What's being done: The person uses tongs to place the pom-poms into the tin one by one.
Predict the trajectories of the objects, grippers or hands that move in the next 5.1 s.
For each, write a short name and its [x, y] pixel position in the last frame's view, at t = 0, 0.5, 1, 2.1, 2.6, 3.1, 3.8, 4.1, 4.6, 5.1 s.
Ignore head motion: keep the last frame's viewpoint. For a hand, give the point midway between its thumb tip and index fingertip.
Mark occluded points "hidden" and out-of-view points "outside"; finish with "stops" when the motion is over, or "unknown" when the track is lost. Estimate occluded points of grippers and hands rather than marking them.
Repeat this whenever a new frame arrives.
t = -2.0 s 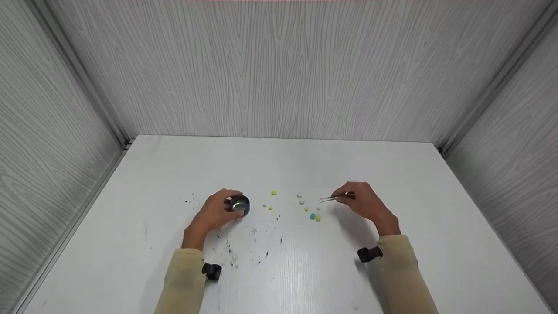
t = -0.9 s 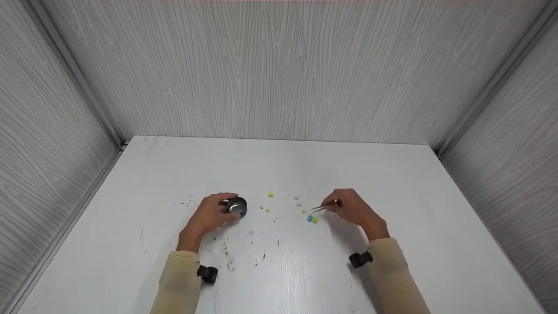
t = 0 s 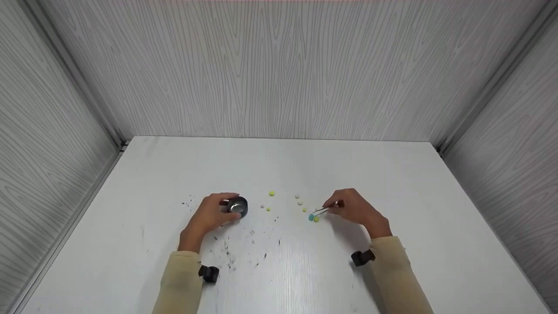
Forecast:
metal tweezers: [327, 208] [328, 208] [328, 207] [322, 201] [295, 201] [270, 196] [259, 199] [259, 198] [263, 197] [288, 191]
blue pom-pom: [311, 217] [313, 217] [312, 216] [304, 207] [280, 207] [254, 201] [244, 202] [244, 202] [240, 211] [240, 211]
right hand: [322, 205] [323, 206] [322, 204] [316, 198] [292, 198] [266, 192] [256, 193] [256, 193] [262, 192] [286, 187]

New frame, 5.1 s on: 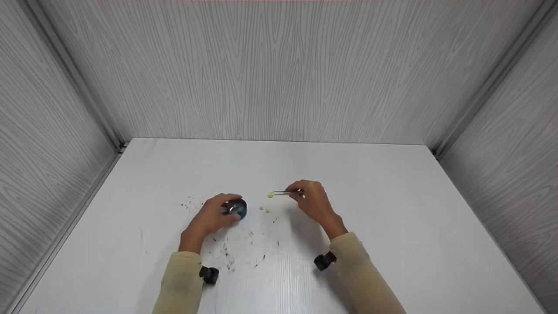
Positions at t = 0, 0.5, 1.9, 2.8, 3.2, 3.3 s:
metal tweezers: [286, 193] [310, 193] [311, 198] [315, 200] stops
right hand: [284, 188] [308, 189] [307, 194] [310, 196] stops

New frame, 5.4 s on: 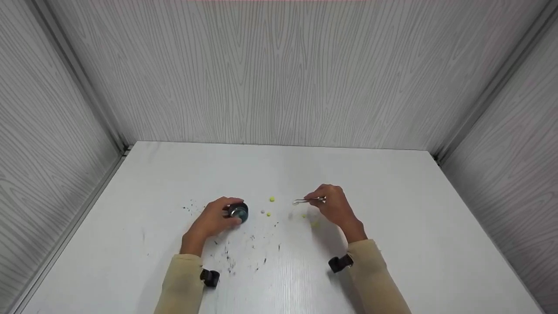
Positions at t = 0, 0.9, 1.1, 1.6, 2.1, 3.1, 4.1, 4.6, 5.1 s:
metal tweezers: [310, 200] [285, 203] [278, 201] [261, 204] [258, 204] [267, 198] [288, 194] stops
white pom-pom: [294, 203] [270, 207] [263, 205] [247, 208] [245, 208] hidden hidden hidden hidden
right hand: [304, 196] [280, 198] [273, 197] [257, 198] [254, 198] [263, 193] [285, 189] stops

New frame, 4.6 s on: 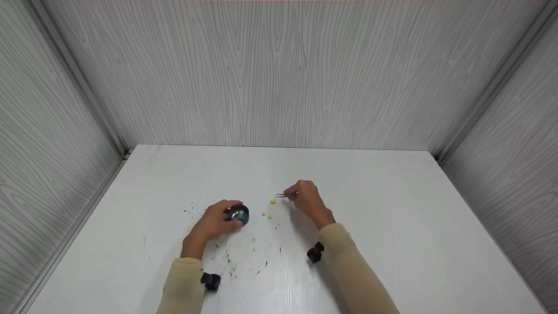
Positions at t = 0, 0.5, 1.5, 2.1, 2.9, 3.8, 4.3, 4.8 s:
metal tweezers: [286, 194] [286, 197] [286, 196] [273, 197] [256, 205] [250, 209] [253, 207] [270, 207]
yellow pom-pom: [273, 201] [273, 201] [272, 199] [259, 201] [242, 210] [237, 214] stops
right hand: [283, 190] [283, 192] [284, 191] [271, 192] [253, 199] [246, 203] [252, 200] [266, 202]

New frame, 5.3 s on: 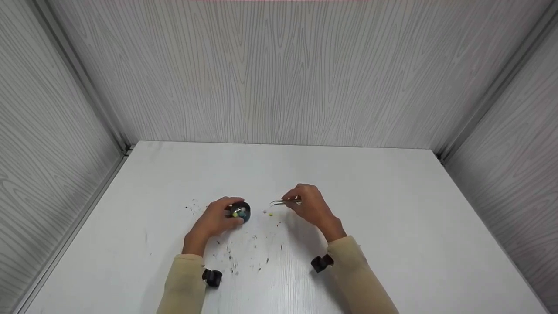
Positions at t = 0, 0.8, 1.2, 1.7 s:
metal tweezers: [285, 201] [306, 196] [311, 196] [315, 195]
right hand: [281, 198] [301, 193] [306, 193] [309, 192]

